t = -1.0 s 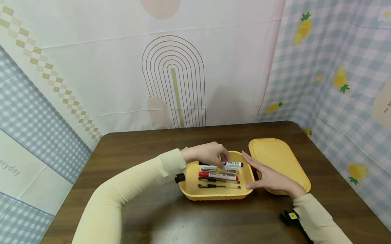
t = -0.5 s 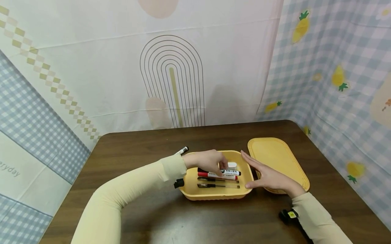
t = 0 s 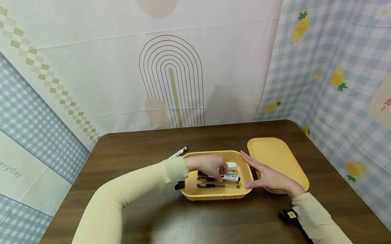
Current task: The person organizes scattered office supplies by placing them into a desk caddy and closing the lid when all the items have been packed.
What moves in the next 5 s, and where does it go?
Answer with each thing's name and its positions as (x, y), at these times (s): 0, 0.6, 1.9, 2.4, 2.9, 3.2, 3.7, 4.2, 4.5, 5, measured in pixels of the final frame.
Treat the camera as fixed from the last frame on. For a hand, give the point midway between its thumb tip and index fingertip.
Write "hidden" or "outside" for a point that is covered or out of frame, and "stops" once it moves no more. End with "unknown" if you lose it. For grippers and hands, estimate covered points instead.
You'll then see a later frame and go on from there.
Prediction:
white marker with black cap: (219, 176) (218, 178) (215, 184) stops
left hand: (226, 178) (224, 180) (223, 171) (219, 157) (199, 139) (189, 133) (174, 126) (165, 125) (163, 127) (165, 137)

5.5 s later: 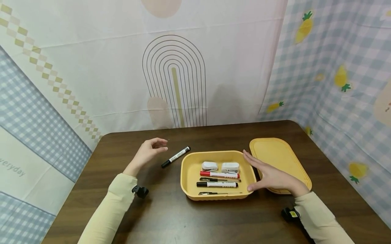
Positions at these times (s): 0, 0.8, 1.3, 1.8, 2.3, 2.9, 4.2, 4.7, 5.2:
white marker with black cap: (176, 157) (176, 157) (175, 157) (176, 156) (176, 156) (176, 156) (171, 149) (161, 132) (156, 122)
left hand: (169, 146) (172, 154) (174, 157) (175, 160) (175, 160) (175, 160) (169, 150) (161, 133) (154, 124)

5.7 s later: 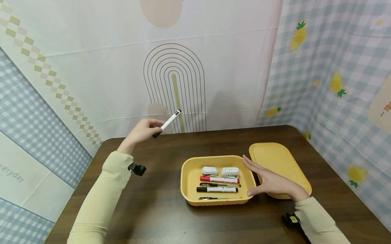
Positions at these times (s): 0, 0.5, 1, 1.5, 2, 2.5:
white marker with black cap: (167, 124) (184, 119) (199, 117) (205, 119) (217, 130) (222, 141)
left hand: (165, 127) (182, 122) (196, 120) (202, 122) (212, 132) (216, 144)

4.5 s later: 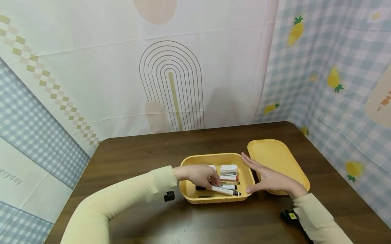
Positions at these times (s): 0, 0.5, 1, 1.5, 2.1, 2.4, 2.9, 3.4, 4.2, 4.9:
left hand: (216, 188) (216, 188) (216, 188) (215, 185) (215, 173) (210, 156) (193, 137) (179, 139) (185, 168) (185, 174)

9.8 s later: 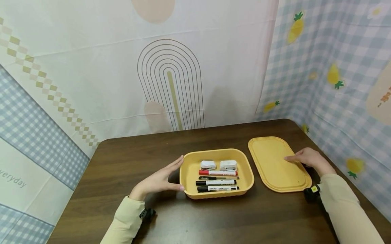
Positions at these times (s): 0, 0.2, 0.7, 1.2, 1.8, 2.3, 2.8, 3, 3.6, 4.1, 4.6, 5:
yellow plastic lid: (279, 164) (279, 164) (279, 164) (278, 164) (276, 163) (276, 163) (276, 162) (276, 162) (277, 152) (276, 145) (260, 144) (251, 151)
right hand: (292, 161) (292, 159) (295, 157) (294, 159) (289, 154) (292, 151) (292, 152) (291, 150) (292, 139) (291, 132) (273, 128) (262, 130)

